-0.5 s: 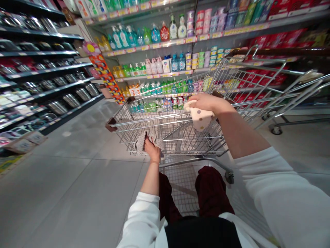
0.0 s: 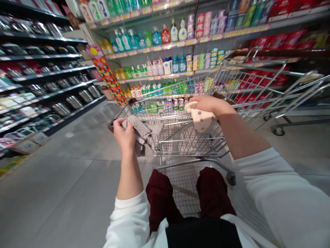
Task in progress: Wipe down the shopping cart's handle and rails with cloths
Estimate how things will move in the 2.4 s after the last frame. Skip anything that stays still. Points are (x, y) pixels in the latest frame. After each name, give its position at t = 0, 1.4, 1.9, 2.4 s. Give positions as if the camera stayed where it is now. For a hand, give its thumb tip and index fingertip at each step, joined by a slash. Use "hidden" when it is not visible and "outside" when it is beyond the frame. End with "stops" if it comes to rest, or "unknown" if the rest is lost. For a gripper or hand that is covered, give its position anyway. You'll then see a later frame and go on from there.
grey cloth: (144, 132) (120, 114) (124, 119) (111, 124)
left hand: (131, 122)/(128, 121) (128, 122)/(116, 114) (136, 131)/(132, 128) (123, 130)/(115, 127)

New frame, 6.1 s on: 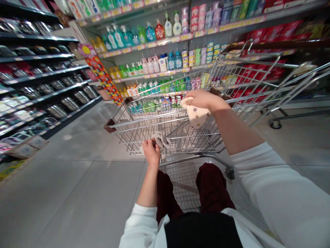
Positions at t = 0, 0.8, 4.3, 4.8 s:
grey cloth: (160, 140) (154, 143) hidden (181, 198)
cream polka-dot cloth: (196, 115) (196, 115) (188, 119) (187, 119)
left hand: (155, 145)/(155, 141) (164, 146)/(165, 141) unknown
right hand: (187, 105)/(184, 106) (187, 104)/(183, 104) (176, 107)/(181, 113) unknown

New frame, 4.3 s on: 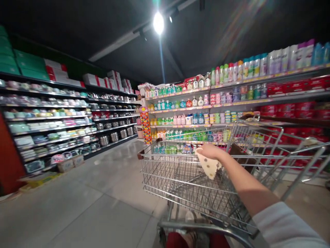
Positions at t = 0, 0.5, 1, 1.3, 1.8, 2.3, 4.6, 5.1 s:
grey cloth: hidden outside outside outside (173, 152) (169, 156) stops
cream polka-dot cloth: (208, 164) (208, 163) (207, 163) (207, 163) (207, 162) (209, 164) (220, 186) (229, 186)

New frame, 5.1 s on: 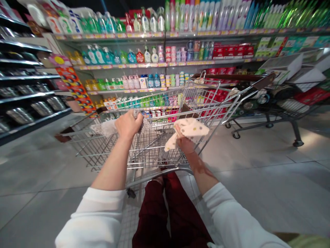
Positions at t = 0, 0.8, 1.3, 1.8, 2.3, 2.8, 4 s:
cream polka-dot cloth: (178, 141) (188, 137) (221, 113) (193, 145) (228, 112) (205, 147) (199, 154)

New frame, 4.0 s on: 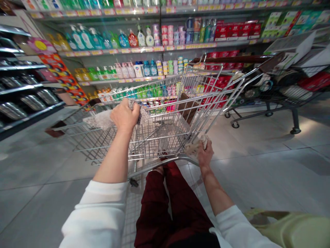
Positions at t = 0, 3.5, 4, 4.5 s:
cream polka-dot cloth: (199, 144) (168, 132) (163, 141) (158, 151)
right hand: (200, 142)/(201, 140) (160, 136)/(153, 128) unknown

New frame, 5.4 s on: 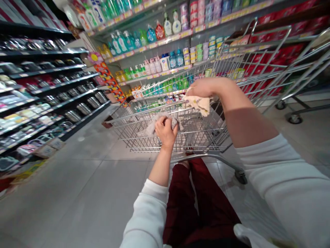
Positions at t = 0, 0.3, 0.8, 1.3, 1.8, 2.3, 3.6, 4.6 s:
grey cloth: (159, 124) (164, 138) (165, 149) (149, 119) (155, 136) (159, 149) (151, 146) (140, 145)
left hand: (174, 124)/(171, 120) (174, 143)/(174, 136) (173, 154)/(176, 148) (161, 119)/(156, 110) (164, 140)/(163, 133) (165, 156)/(167, 148) (155, 149)/(154, 143) (147, 147)/(141, 141)

